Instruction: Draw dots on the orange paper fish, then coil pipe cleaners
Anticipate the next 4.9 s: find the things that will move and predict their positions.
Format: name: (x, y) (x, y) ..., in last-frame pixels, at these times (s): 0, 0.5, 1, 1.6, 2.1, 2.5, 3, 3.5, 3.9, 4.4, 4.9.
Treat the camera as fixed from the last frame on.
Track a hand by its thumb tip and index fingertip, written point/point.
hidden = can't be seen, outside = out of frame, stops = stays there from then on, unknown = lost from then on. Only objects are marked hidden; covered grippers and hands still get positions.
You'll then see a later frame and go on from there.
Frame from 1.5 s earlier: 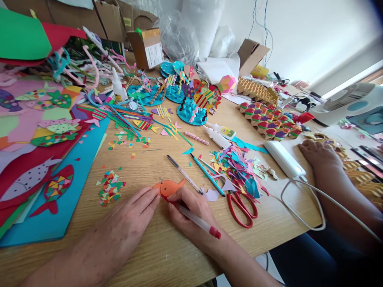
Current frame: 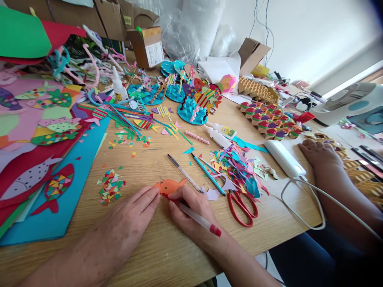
red pen with translucent barrel: (194, 216) (195, 217) (195, 216) (196, 216) (195, 216) (211, 210) (221, 220) (219, 216) (210, 211) (204, 211) (196, 209)
left hand: (137, 211)/(160, 199) (136, 211)/(160, 198) (138, 211)/(161, 199) (139, 211)/(160, 198) (137, 213)/(162, 198) (140, 208)/(163, 200) (149, 195)/(148, 203) (148, 193)/(157, 186) (151, 193)/(161, 189) (151, 194)/(161, 191) (146, 195)/(162, 193)
right hand: (174, 202)/(172, 203) (174, 202)/(171, 205) (174, 201)/(171, 204) (174, 202)/(172, 203) (173, 202)/(171, 205) (188, 195)/(184, 196) (199, 202)/(197, 204) (199, 203)/(195, 204) (191, 203)/(187, 201) (187, 203)/(180, 199) (180, 199)/(175, 199)

